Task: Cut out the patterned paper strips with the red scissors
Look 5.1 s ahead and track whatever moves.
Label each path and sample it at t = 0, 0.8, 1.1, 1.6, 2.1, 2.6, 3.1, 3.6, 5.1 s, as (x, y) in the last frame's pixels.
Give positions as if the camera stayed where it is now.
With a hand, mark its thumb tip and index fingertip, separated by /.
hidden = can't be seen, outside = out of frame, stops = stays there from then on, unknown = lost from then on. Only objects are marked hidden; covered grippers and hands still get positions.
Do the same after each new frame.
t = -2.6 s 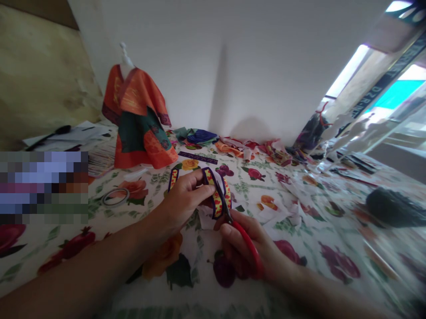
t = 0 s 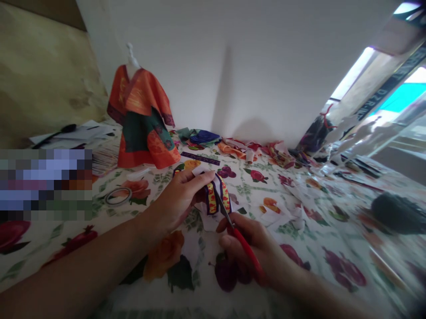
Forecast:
left hand: (222, 172)/(218, 181) (223, 181)/(220, 177) (225, 185)/(220, 184) (227, 190)/(224, 186) (226, 189)/(224, 185) stops
right hand: (215, 239)/(220, 240) (221, 232)/(222, 236) (221, 229)/(221, 235) (224, 228)/(224, 235) (224, 224)/(224, 236) stops

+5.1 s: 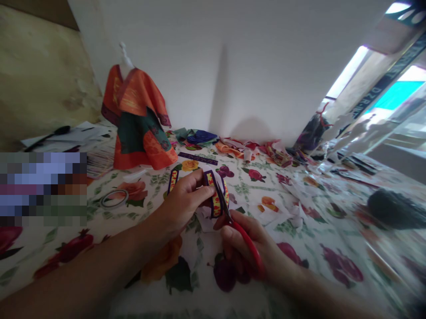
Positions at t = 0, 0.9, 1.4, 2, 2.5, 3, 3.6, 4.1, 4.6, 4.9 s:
left hand: (222, 187)/(221, 183) (221, 187)/(221, 183) (221, 187)/(222, 181) (222, 187)/(222, 181) (221, 188)/(222, 182) (222, 187)/(223, 183) (222, 187)/(220, 183) (218, 168)/(217, 188) (218, 175)/(216, 183) (219, 180)/(217, 182)

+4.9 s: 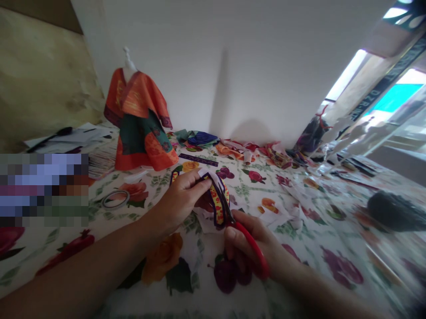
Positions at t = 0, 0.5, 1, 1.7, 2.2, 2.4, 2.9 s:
right hand: (221, 228)/(220, 235) (220, 231)/(223, 246) (220, 230)/(222, 237) stops

